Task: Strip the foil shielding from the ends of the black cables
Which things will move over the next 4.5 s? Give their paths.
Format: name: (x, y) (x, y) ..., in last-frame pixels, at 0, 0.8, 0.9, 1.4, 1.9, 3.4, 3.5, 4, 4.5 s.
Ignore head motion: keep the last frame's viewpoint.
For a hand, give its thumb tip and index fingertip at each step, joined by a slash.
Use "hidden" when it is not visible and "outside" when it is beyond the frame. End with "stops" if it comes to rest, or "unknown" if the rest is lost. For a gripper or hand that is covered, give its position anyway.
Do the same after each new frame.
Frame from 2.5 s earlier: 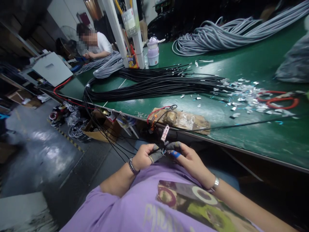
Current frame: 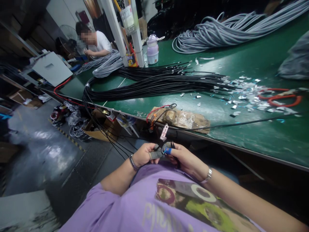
left hand: (165, 155)/(160, 156) (165, 151)/(159, 153) (165, 151)/(159, 153) (165, 150)/(159, 153) (165, 154)/(159, 156) (166, 151)/(158, 154) (166, 151)/(158, 154) (163, 149)/(157, 152) (161, 146)/(156, 152)
right hand: (161, 149)/(167, 152) (159, 154)/(163, 151) (161, 152)/(163, 151) (163, 149)/(163, 145) (163, 146)/(162, 147) (170, 150)/(165, 150) (171, 152)/(165, 151) (169, 154)/(165, 155) (168, 152)/(162, 143)

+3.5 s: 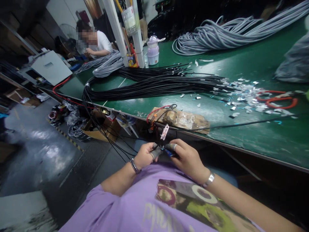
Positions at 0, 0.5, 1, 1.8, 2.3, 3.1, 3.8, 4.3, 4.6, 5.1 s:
left hand: (166, 151)/(158, 154) (163, 149)/(157, 152) (162, 146)/(157, 152) (162, 146)/(157, 151) (167, 151)/(159, 157) (167, 151)/(159, 158) (165, 151)/(158, 155) (160, 155)/(162, 157) (168, 162)/(161, 161) (167, 157)/(162, 159)
right hand: (171, 152)/(166, 151) (169, 154)/(165, 155) (168, 152)/(162, 143) (166, 152)/(161, 147) (165, 147)/(164, 149) (167, 146)/(165, 146) (171, 155)/(167, 153) (174, 156)/(171, 159) (165, 157)/(171, 161) (166, 155)/(172, 159)

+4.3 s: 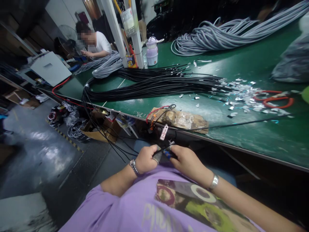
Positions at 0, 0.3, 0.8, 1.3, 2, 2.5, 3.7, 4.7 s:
small bunch of black cables: (160, 150) (160, 151) (160, 150) (153, 147) (161, 150) (161, 150) (159, 147) (158, 145)
small black snips: hidden (176, 153) (177, 153) (200, 151) hidden hidden hidden hidden
left hand: (159, 155)/(161, 157) (168, 162)/(160, 161) (167, 157)/(161, 159) (163, 153)/(157, 156) (169, 157)/(161, 159) (170, 156)/(161, 159) (167, 153)/(160, 155) (165, 148)/(158, 152)
right hand: (173, 156)/(171, 158) (165, 157)/(170, 161) (165, 155)/(171, 159) (184, 146)/(192, 154) (167, 152)/(164, 153) (167, 150)/(168, 151) (165, 148)/(167, 152) (171, 154)/(167, 153)

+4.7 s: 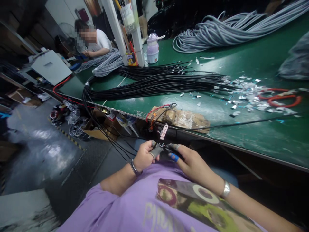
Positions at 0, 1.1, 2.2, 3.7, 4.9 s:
small bunch of black cables: (158, 144) (159, 146) (160, 149) (159, 149) (161, 151)
left hand: (165, 148)/(158, 151) (161, 153)/(160, 152) (166, 154)/(164, 157) (162, 153)/(162, 157) (161, 157)/(163, 160)
right hand: (171, 153)/(167, 152) (170, 156)/(167, 158) (165, 153)/(165, 155) (168, 153)/(166, 146) (173, 153)/(169, 153)

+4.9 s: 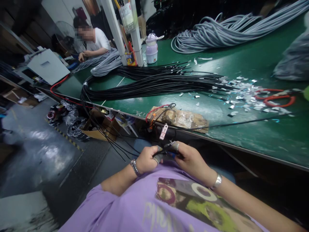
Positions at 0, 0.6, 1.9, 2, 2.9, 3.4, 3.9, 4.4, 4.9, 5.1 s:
small bunch of black cables: (161, 151) (161, 150) (160, 150) (160, 151) (159, 148) (159, 148) (160, 156) (154, 146) (157, 150) (159, 150)
small black snips: hidden (179, 152) (180, 155) (179, 156) hidden hidden (175, 157) (192, 143) hidden hidden
left hand: (160, 157)/(162, 160) (169, 159)/(162, 160) (167, 156)/(161, 159) (167, 157)/(161, 160) (167, 152)/(160, 156) (165, 153)/(158, 157) (166, 167)/(160, 166) (162, 156)/(157, 157) (165, 158)/(157, 159) (166, 160)/(157, 159)
right hand: (173, 153)/(169, 153) (168, 153)/(171, 154) (169, 147)/(169, 151) (167, 148)/(169, 152) (166, 152)/(165, 145) (176, 155)/(167, 151) (166, 162)/(169, 167) (176, 145)/(182, 151) (164, 153)/(167, 157) (160, 159)/(166, 157)

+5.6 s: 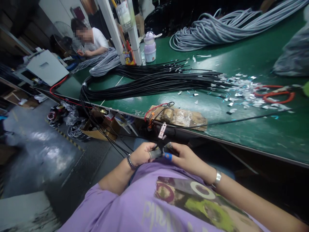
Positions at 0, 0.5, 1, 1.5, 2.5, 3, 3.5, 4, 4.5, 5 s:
small black snips: hidden (176, 157) hidden hidden hidden (175, 149) hidden hidden hidden hidden
left hand: (166, 156)/(158, 156) (168, 160)/(160, 159) (166, 155)/(157, 156) (165, 151)/(156, 154) (166, 153)/(157, 156) (170, 159)/(161, 159) (161, 152)/(159, 155) (162, 153)/(161, 155) (163, 152)/(160, 155) (165, 156)/(160, 157)
right hand: (162, 154)/(167, 156) (162, 151)/(169, 158) (165, 150)/(164, 150) (172, 152)/(170, 152) (168, 150)/(168, 153) (164, 150)/(169, 152) (173, 152)/(169, 152) (166, 151)/(170, 153) (167, 151)/(169, 153) (165, 153)/(169, 158)

